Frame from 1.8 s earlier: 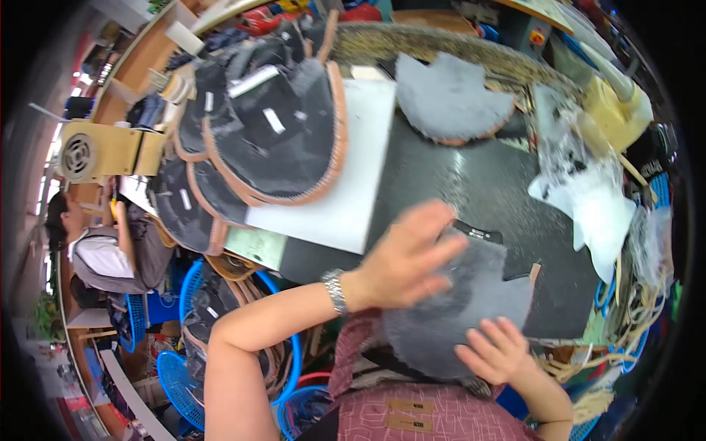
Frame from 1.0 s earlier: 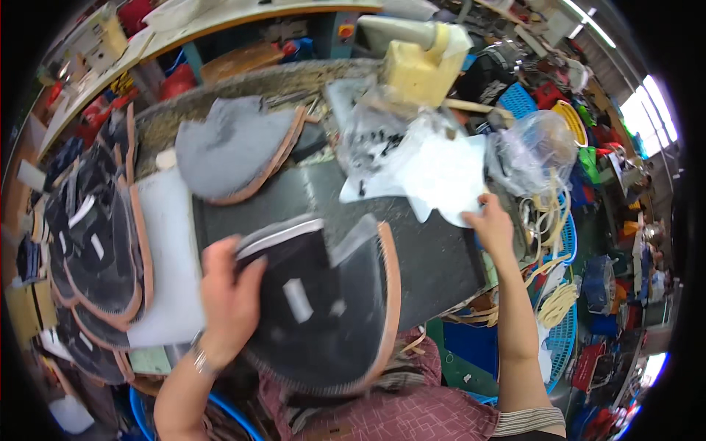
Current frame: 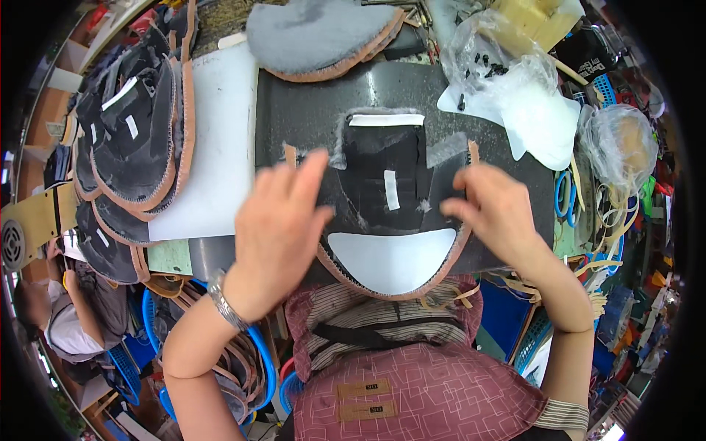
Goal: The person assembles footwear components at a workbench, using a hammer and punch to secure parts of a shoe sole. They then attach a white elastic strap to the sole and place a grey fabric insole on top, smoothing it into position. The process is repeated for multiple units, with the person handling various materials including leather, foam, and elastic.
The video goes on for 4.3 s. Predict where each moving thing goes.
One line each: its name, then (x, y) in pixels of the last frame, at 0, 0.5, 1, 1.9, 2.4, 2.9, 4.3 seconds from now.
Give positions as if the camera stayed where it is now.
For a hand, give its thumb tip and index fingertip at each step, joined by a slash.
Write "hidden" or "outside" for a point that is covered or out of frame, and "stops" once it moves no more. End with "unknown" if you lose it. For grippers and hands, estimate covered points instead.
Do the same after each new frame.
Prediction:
fur-lined shoe upper with tan trim: (386, 204) (384, 205) (399, 195) (376, 239) (384, 247) (388, 245) (385, 252)
white crescent toe stiffener: (392, 260) (385, 281) (384, 294) hidden hidden hidden hidden
left hand: (335, 208)/(322, 149) (349, 188)/(361, 149) (342, 190)/(343, 158) (336, 210)/(350, 185) (361, 239)/(387, 195) (358, 243)/(388, 193) (360, 248)/(389, 217)
right hand: (444, 204)/(463, 192) (462, 172)/(439, 159) (432, 203)/(413, 174) (420, 221)/(404, 194) (426, 224)/(411, 199) (420, 211)/(412, 186) (419, 230)/(414, 211)

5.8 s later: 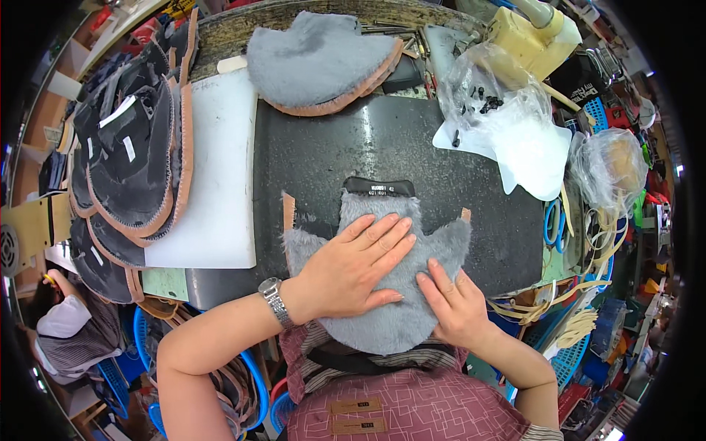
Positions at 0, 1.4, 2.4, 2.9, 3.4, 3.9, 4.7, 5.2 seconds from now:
fur-lined shoe upper with tan trim: (381, 270) (384, 264) (295, 76) stops
fur-lined shoe upper with tan trim: (132, 157) (132, 157) (381, 232) (378, 226) stops
white crescent toe stiffener: hidden hidden hidden hidden hidden (552, 199) (540, 192) (631, 209)
stack of white stiffeners: (534, 158) (534, 158) (529, 163) (583, 179) (530, 193) (543, 183) (543, 170) (533, 168)
left hand: (397, 295)/(410, 237) (373, 259)/(393, 221) (368, 181)/(390, 132) (512, 199)/(514, 175) (519, 159)/(514, 160) (534, 157)/(528, 159) (530, 159)/(528, 149) (526, 197)/(518, 193)
right hand: (435, 309)/(417, 282) (397, 333)/(380, 324) (516, 159)/(510, 145) (604, 157)/(607, 152) (548, 175)/(550, 165) (569, 201)/(571, 195) (552, 219)/(555, 227) (637, 251)/(629, 244)

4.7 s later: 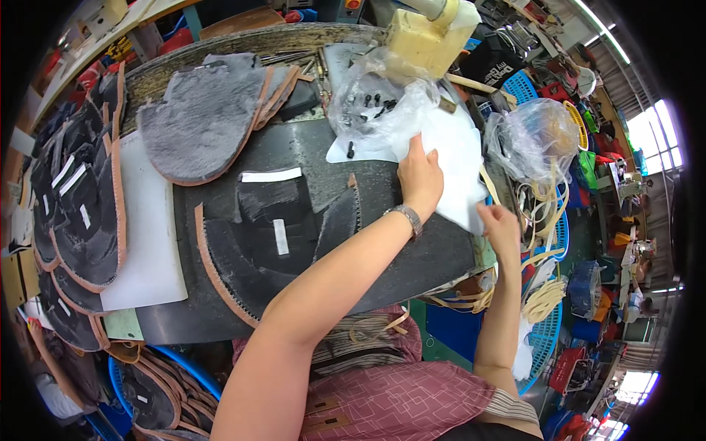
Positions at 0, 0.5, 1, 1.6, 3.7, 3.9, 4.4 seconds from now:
fur-lined shoe upper with tan trim: (278, 245) (278, 245) (278, 245) (278, 245) (301, 261) (291, 261) (312, 258)
white crescent toe stiffener: (458, 182) (561, 172) (303, 298) (301, 299) (324, 337) (328, 334) (336, 334)
stack of white stiffeners: (452, 160) (442, 161) (434, 159) stops
left hand: (438, 152)/(435, 143) (439, 191)/(432, 189) (257, 297)/(251, 258) (225, 260)/(207, 219) (287, 275)/(280, 261) (192, 260)/(193, 255) (169, 235)/(150, 210)
right hand: (478, 205)/(484, 212) (578, 212)/(566, 208) (344, 272)/(346, 270) (341, 247)/(361, 227) (330, 277)/(305, 253) (333, 261)/(314, 239) (356, 249)/(343, 219)

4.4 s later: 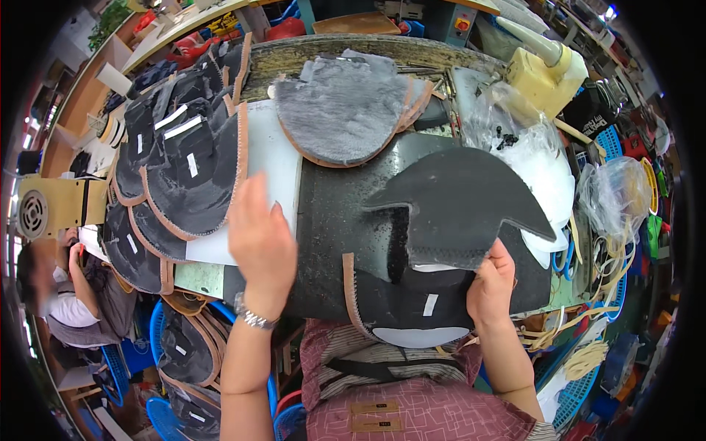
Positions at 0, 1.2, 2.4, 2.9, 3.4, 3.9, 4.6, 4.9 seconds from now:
fur-lined shoe upper with tan trim: (436, 259) (423, 255) (418, 244) (415, 249) (423, 278) (402, 304) (399, 305) (401, 278)
white crescent toe stiffener: (421, 336) (413, 346) (397, 337) (390, 344) (391, 348) hidden hidden hidden
left hand: (301, 204)/(287, 175) (402, 266)/(401, 265) (349, 247)/(344, 226) (384, 247)/(379, 220) (385, 250)/(394, 233) (383, 261)/(394, 240) (388, 256)/(401, 246) (388, 219)/(395, 205)
right hand: (470, 260)/(467, 231) (452, 260)/(443, 238) (434, 243)/(429, 231) (424, 261)/(424, 244) (436, 273)/(420, 262) (428, 269)/(425, 255) (450, 283)/(433, 258) (465, 300)/(449, 277)

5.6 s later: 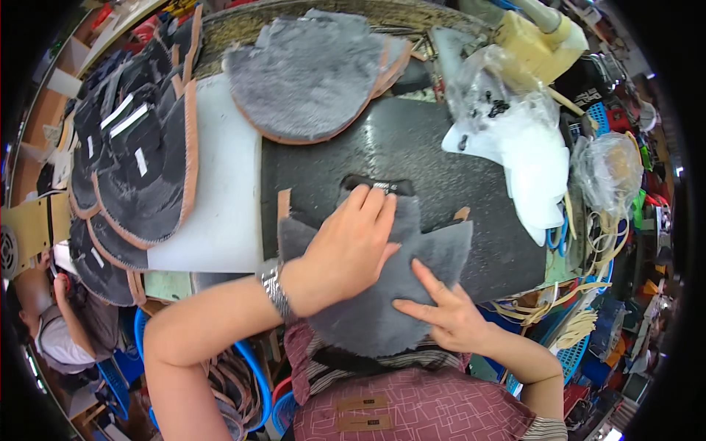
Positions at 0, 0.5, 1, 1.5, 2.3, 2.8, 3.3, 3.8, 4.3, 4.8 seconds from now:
fur-lined shoe upper with tan trim: (377, 270) (367, 276) (369, 269) (317, 59) (310, 80) stops
fur-lined shoe upper with tan trim: (145, 168) (145, 168) (145, 168) (156, 159) (390, 247) stops
white crescent toe stiffener: hidden hidden hidden hidden (523, 165) (524, 189) (557, 174) (453, 262) (516, 162) (537, 182)
left hand: (390, 246)/(392, 202) (394, 252)/(394, 202) (387, 251)/(392, 207) (129, 134)/(110, 122) (479, 240)/(509, 208) (505, 242)/(518, 209) (545, 188)/(530, 153) (442, 229)/(436, 179) (370, 292)/(375, 277) (328, 347)/(314, 341)
right hand: (435, 320)/(400, 307) (407, 336)/(382, 299) (412, 325)/(402, 295) (350, 137)/(318, 112) (534, 186)/(543, 167) (557, 191)/(559, 189) (592, 181)/(588, 180) (506, 260)/(497, 251) (566, 211)/(551, 195) (669, 223)/(663, 215)

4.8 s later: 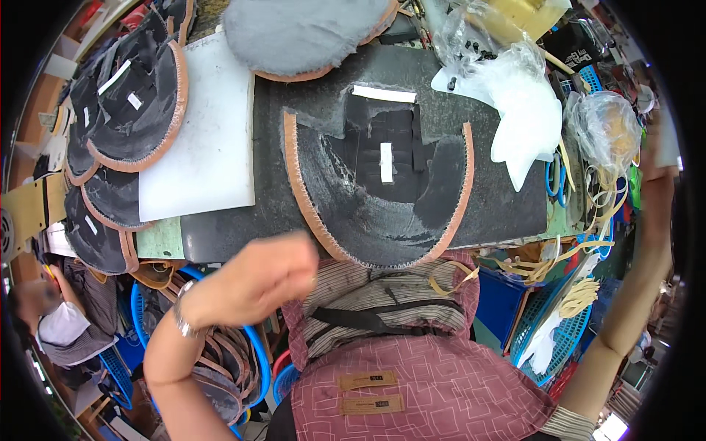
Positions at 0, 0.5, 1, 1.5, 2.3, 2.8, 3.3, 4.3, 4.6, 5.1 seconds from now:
fur-lined shoe upper with tan trim: (383, 176) (383, 176) (383, 176) (382, 172) (387, 229) (382, 220) (371, 223) (384, 231) (379, 229) (382, 214)
left hand: (317, 285)/(302, 282) (329, 218)/(306, 155) (302, 169)/(293, 113) (334, 108)/(342, 83) (357, 170)/(355, 144) (351, 167)/(358, 154) (308, 188)/(329, 164) (390, 220)/(397, 161) (398, 246)/(411, 180) (378, 252)/(396, 213)
right hand: (660, 140)/(652, 134) (430, 210)/(425, 211) (440, 150)/(447, 132) (436, 100)/(417, 105) (409, 165)/(394, 143) (410, 182)/(397, 160) (430, 208)/(406, 163) (444, 263)/(423, 248) (437, 269)/(416, 246) (430, 204)/(415, 177)

